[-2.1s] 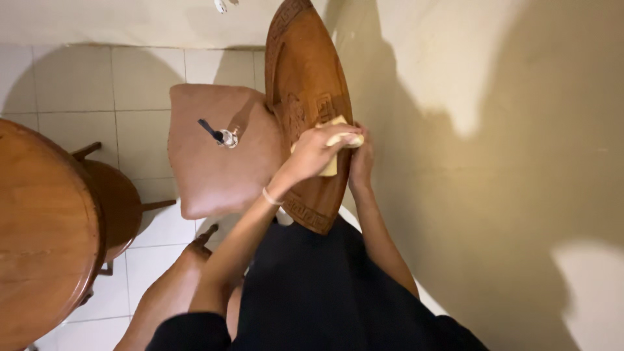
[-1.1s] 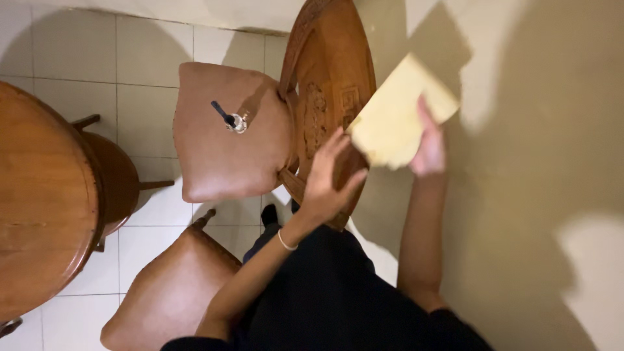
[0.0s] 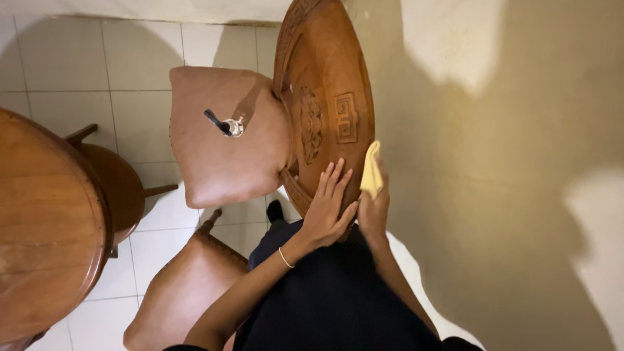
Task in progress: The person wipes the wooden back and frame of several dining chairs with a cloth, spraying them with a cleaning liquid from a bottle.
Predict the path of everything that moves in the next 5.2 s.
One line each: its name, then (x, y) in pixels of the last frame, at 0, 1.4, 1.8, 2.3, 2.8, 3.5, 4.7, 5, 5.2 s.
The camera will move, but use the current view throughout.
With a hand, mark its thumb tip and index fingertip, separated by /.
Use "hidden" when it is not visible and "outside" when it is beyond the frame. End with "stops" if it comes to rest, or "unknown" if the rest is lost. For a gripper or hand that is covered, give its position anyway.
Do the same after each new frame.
yellow cloth: (371, 170) (359, 189) (361, 214) (386, 124) (361, 206) (262, 95) (289, 71) (315, 109) (309, 153)
left hand: (357, 208)/(348, 169) (340, 225)/(324, 187) (335, 225)/(325, 188) (345, 238)/(336, 196) (327, 226)/(326, 180) (270, 96)/(257, 82) (291, 69)/(292, 67) (325, 130)/(324, 105) (317, 167)/(318, 144)
right hand: (367, 186)/(375, 154) (371, 201)/(354, 185) (351, 216)/(369, 199) (380, 126)/(381, 118) (361, 214)/(356, 197) (356, 149)/(374, 131) stops

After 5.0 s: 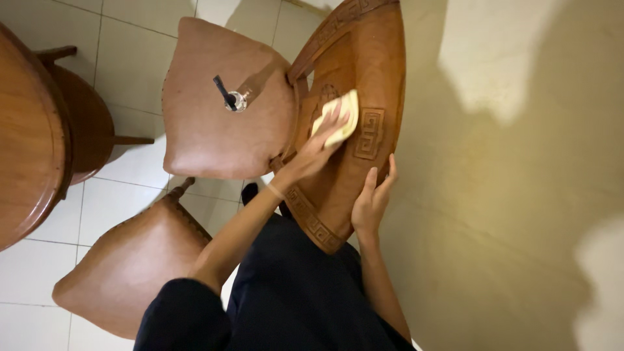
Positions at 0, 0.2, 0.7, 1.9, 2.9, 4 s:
yellow cloth: (337, 117) (317, 159) (315, 65) (339, 91) (307, 179) (307, 182)
left hand: (342, 141)/(347, 115) (321, 175)/(329, 152) (323, 68)/(317, 61) (340, 116)/(346, 89) (304, 193)/(311, 180) (317, 195)/(314, 168)

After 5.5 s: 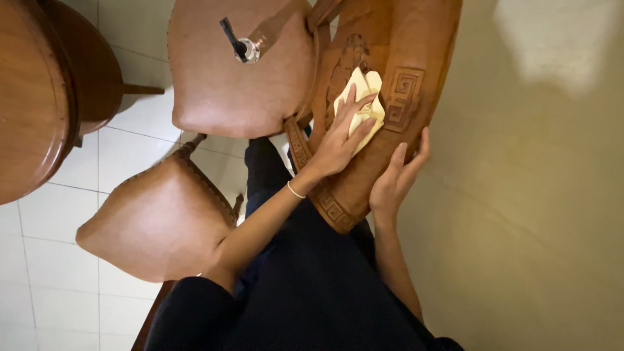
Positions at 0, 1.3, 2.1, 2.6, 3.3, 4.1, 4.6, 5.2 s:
yellow cloth: (361, 107) (347, 86) (339, 42) (336, 60) (362, 100) (328, 42) outside outside
left hand: (370, 125)/(371, 96) (346, 100)/(345, 85) (332, 37)/(334, 40) (339, 73)/(333, 60) (359, 123)/(359, 105) (332, 39)/(319, 42) outside (414, 1)/outside

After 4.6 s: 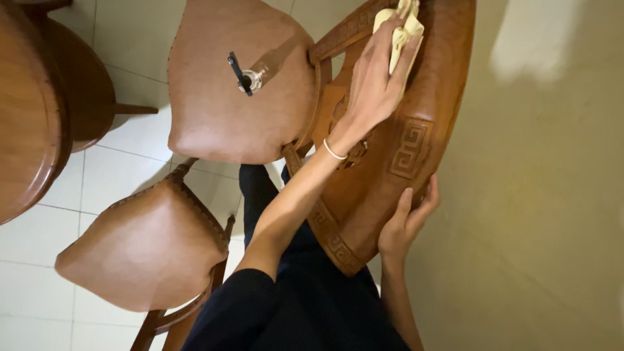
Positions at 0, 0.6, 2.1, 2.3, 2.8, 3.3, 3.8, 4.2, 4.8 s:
yellow cloth: (401, 29) (443, 25) (417, 151) (441, 71) (378, 27) (344, 149) (310, 138) (325, 165) (327, 144)
left hand: (407, 46)/(397, 24) (423, 60)/(462, 28) (411, 171)/(421, 162) (418, 92)/(452, 80) (388, 10)/(383, 7) (336, 171)/(338, 145) (317, 132)/(308, 128) (326, 171)/(322, 155) (333, 138)/(325, 132)

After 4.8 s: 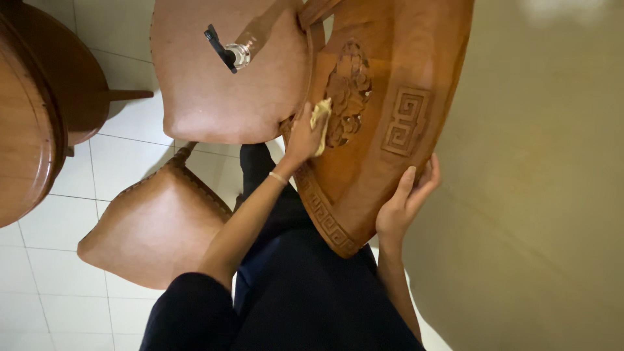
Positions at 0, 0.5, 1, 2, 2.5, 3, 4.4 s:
yellow cloth: (321, 121) (310, 97) (378, 69) (361, 146) (341, 194) (415, 64) (331, 230)
left hand: (326, 114)/(318, 107) (316, 81)/(306, 82) (386, 83)/(377, 71) (363, 167)/(359, 143) (344, 228)/(360, 205) (408, 83)/(438, 68) (346, 247)/(350, 225)
right hand: (412, 172)/(431, 154) (414, 174)/(432, 157) (413, 172)/(433, 155) (412, 172)/(431, 154) (415, 172)/(431, 153) (428, 180)/(428, 155) (393, 202)/(420, 184)

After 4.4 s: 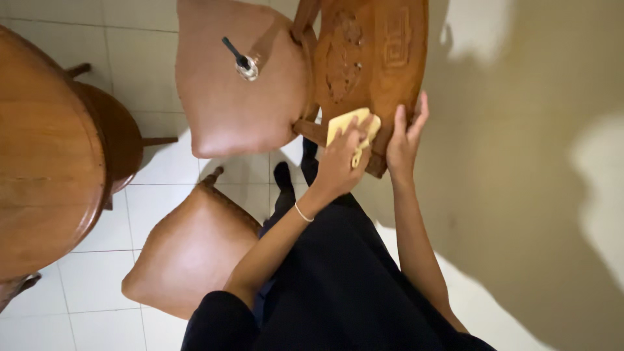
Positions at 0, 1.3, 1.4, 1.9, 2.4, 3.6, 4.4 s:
yellow cloth: (353, 133) (358, 143) (347, 139) (351, 144) (363, 148) (333, 160) (356, 149)
left hand: (369, 146)/(368, 123) (359, 168)/(365, 149) (345, 159)/(348, 127) (354, 167)/(367, 141) (371, 181)/(378, 147) (318, 149)/(323, 142) (364, 172)/(371, 162)
right hand: (402, 107)/(422, 90) (426, 128)/(414, 101) (426, 128)/(414, 101) (422, 126)/(413, 101) (423, 126)/(413, 102) (411, 114)/(419, 94) (401, 142)/(401, 130)

